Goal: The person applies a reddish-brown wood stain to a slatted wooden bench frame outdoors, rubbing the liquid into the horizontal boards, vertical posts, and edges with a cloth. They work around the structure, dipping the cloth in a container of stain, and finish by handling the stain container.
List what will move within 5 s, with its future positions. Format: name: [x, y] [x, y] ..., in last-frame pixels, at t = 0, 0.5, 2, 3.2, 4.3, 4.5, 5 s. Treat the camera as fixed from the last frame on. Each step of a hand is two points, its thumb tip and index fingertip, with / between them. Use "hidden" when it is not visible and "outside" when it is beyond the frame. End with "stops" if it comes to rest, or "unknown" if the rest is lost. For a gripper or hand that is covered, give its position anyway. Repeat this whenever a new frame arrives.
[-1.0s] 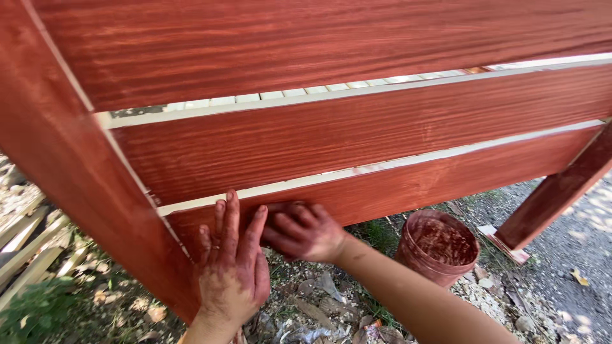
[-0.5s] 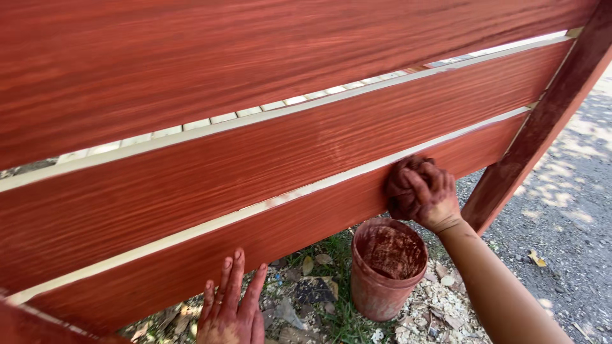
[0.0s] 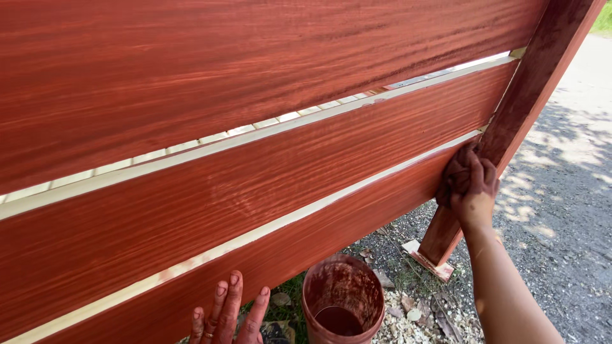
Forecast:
stain-soaked cloth: [457, 175] [425, 193] [397, 294] hidden outside outside outside
plastic stain bucket: [342, 304] [342, 304] [342, 304] hidden outside outside [536, 138]
left hand: [256, 326]/[261, 296] [209, 339]/[204, 296] [326, 307]/[306, 305] outside outside/[600, 171] [598, 204]/[504, 192] [516, 193]/[421, 188]
right hand: [448, 178]/[467, 145] [411, 201]/[426, 174] [388, 300]/[414, 276] unknown

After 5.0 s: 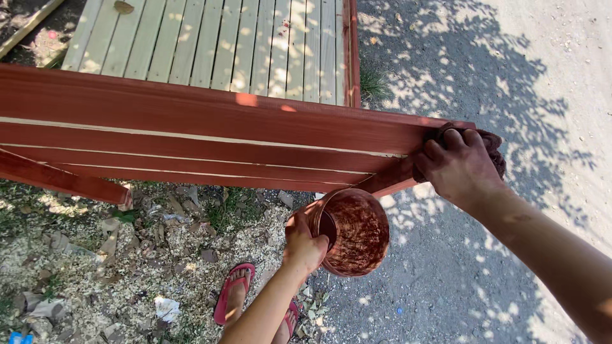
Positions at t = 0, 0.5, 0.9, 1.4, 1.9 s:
stain-soaked cloth: [469, 148] [436, 159] [469, 143] [376, 185] [337, 201]
plastic stain bucket: [344, 231] [318, 229] [293, 235] [277, 229] [274, 226]
left hand: [323, 241]/[300, 208] [301, 234]/[277, 214] [279, 247]/[254, 224] [266, 246]/[250, 237] [272, 248]/[257, 242]
right hand: [432, 168]/[427, 156] [421, 178]/[418, 171] [446, 171]/[439, 165] [377, 193]/[370, 188] [337, 209]/[335, 206]

